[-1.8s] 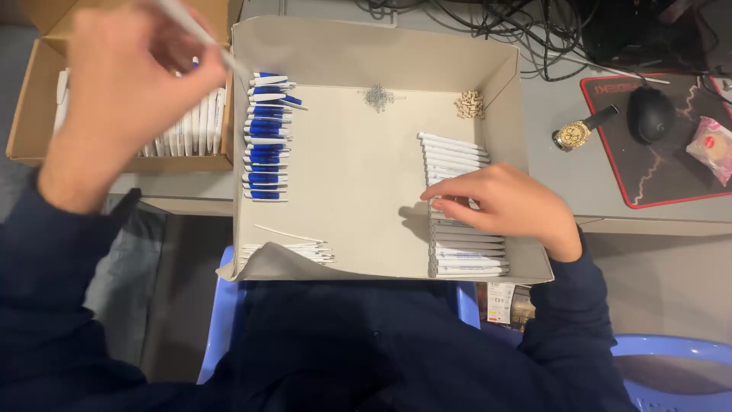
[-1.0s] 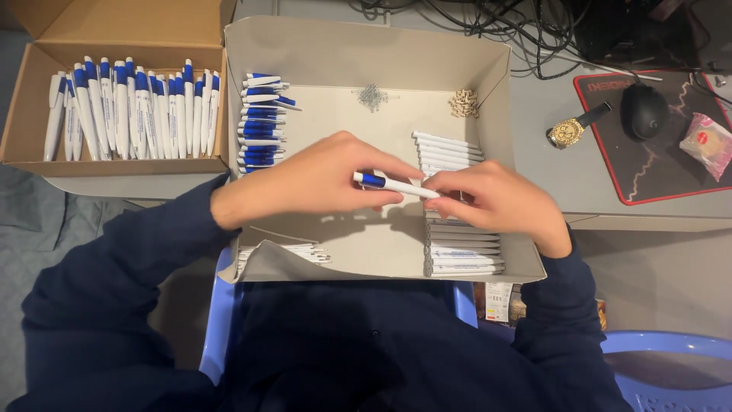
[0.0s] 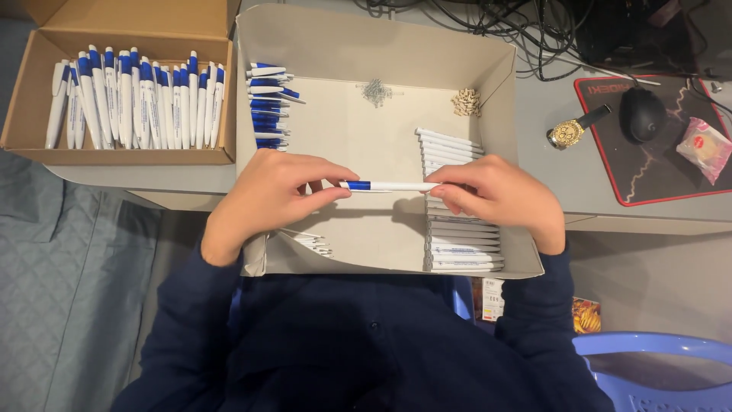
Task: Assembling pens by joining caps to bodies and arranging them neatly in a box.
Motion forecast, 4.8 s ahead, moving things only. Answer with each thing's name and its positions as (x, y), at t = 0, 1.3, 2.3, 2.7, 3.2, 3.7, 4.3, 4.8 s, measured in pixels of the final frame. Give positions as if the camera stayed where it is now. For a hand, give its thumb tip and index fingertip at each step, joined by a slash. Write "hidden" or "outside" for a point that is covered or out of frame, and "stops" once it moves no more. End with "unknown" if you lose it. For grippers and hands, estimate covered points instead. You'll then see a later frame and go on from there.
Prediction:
right hand: (438, 184)/(427, 196) (438, 186)/(438, 203) (437, 187)/(443, 206) (436, 187)/(445, 205) (439, 187)/(445, 205) (435, 182)/(446, 203) (436, 184)/(439, 202) (437, 184)/(433, 199)

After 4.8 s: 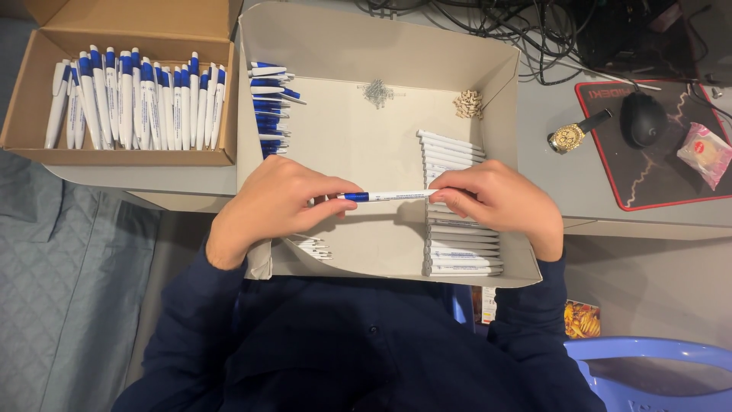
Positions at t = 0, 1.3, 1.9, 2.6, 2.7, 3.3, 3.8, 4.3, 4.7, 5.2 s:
left hand: (351, 202)/(359, 196) (347, 203)/(356, 201) (351, 206)/(361, 185) (349, 201)/(350, 196) (348, 198)/(352, 199) (345, 193)/(344, 206) (351, 201)/(358, 178) (348, 198)/(352, 190) (348, 198)/(351, 195) (346, 192)/(339, 209)

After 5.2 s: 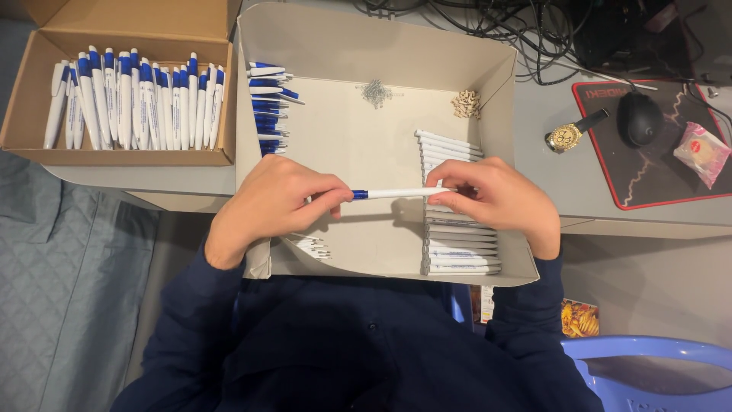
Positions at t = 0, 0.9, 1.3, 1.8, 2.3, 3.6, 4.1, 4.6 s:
left hand: (344, 192)/(337, 209) (349, 201)/(355, 183) (347, 199)/(350, 192) (343, 194)/(347, 202) (345, 190)/(334, 211) (343, 195)/(352, 197) (342, 191)/(346, 204) (341, 189)/(337, 207)
right hand: (438, 195)/(429, 188) (437, 183)/(443, 205) (437, 185)/(433, 200) (438, 191)/(429, 192) (439, 195)/(429, 186) (438, 189)/(429, 194) (438, 193)/(428, 190) (438, 195)/(429, 187)

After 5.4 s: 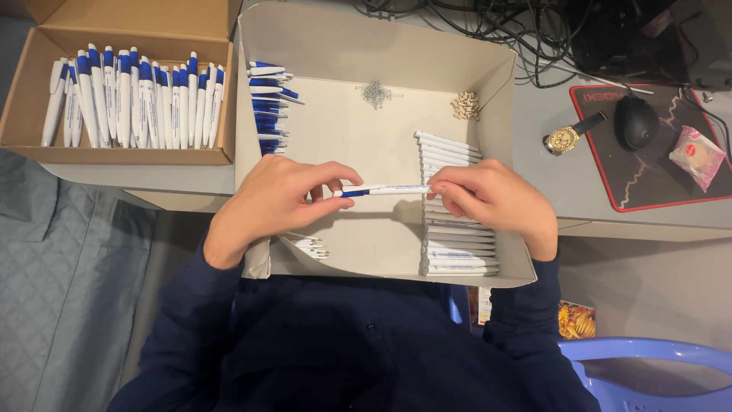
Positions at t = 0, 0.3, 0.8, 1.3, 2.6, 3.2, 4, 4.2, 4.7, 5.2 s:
white pen barrel: (399, 190) (399, 191) (401, 191) (404, 194) (410, 177) (409, 191) (409, 195) (409, 198) stops
blue pen cap with white clip: (353, 192) (353, 192) (354, 192) (356, 196) (344, 126) (451, 88) (378, 78) (361, 76) (322, 71) (308, 68)
left hand: (349, 202)/(358, 182) (348, 202)/(355, 186) (346, 199)/(352, 192) (345, 194)/(348, 201) (333, 130)/(329, 118) (414, 77)/(426, 77) unknown
right hand: (437, 181)/(439, 203) (436, 184)/(438, 203) (436, 189)/(428, 193) (437, 195)/(429, 188) (440, 187)/(436, 185) (440, 196)/(437, 196) (440, 195)/(435, 199) (440, 197)/(433, 197) (437, 204)/(436, 205) (437, 205)/(435, 205)

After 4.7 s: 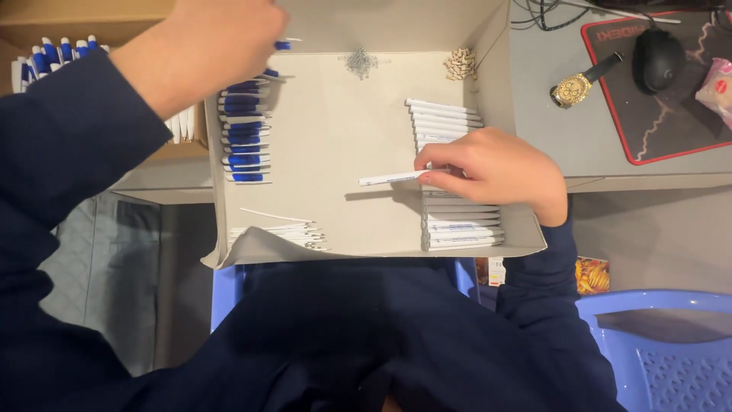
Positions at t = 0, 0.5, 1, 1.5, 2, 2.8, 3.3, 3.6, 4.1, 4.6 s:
white pen barrel: (396, 177) (396, 179) (395, 179) (394, 173) (402, 166) (416, 173) (419, 170) (413, 167) stops
blue pen cap with white clip: (281, 45) (264, 43) (244, 42) (221, 41) stops
thin white ink refill: hidden hidden hidden hidden hidden hidden hidden (361, 162) (335, 160) (321, 162)
left hand: (238, 33)/(243, 45) (196, 27)/(212, 60) (204, 33)/(214, 60) (285, 99)/(286, 87) (341, 165)/(350, 167) (354, 167)/(361, 174) (346, 164)/(358, 164) (312, 152)/(324, 159) (268, 149)/(281, 158) (264, 163)/(280, 153)
right hand: (426, 178)/(427, 179) (426, 179)/(426, 178) (424, 179)/(423, 176) (424, 175)/(424, 174) (423, 172)/(421, 166) (421, 187)/(419, 169) (424, 176)/(407, 169) stops

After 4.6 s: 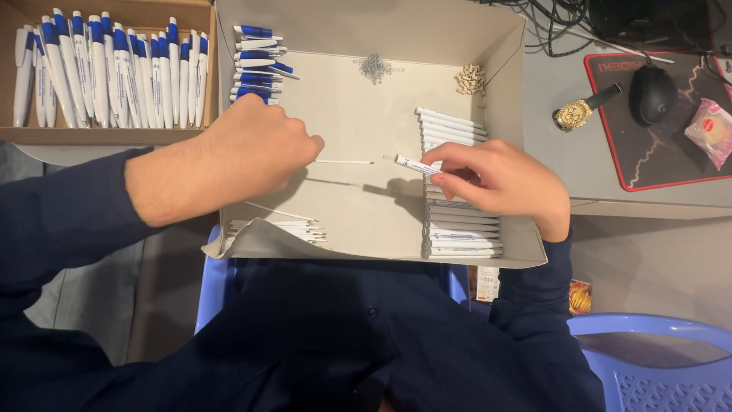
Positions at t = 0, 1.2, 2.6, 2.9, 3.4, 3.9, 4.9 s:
white pen barrel: (428, 171) (425, 176) (425, 179) (428, 173) (446, 217) (453, 211) (455, 214)
thin white ink refill: (336, 161) (279, 212) stops
left hand: (276, 158)/(293, 149) (310, 182)/(314, 170) (353, 38)/(353, 49) (356, 39)/(360, 50) (396, 81)/(399, 95) (285, 76)/(261, 74) (122, 72)/(124, 78)
right hand: (440, 176)/(421, 170) (438, 179)/(422, 175) (437, 184)/(428, 179) (437, 178)/(431, 172) (456, 215)/(459, 213) (464, 227)/(466, 225) (474, 228)/(488, 233)

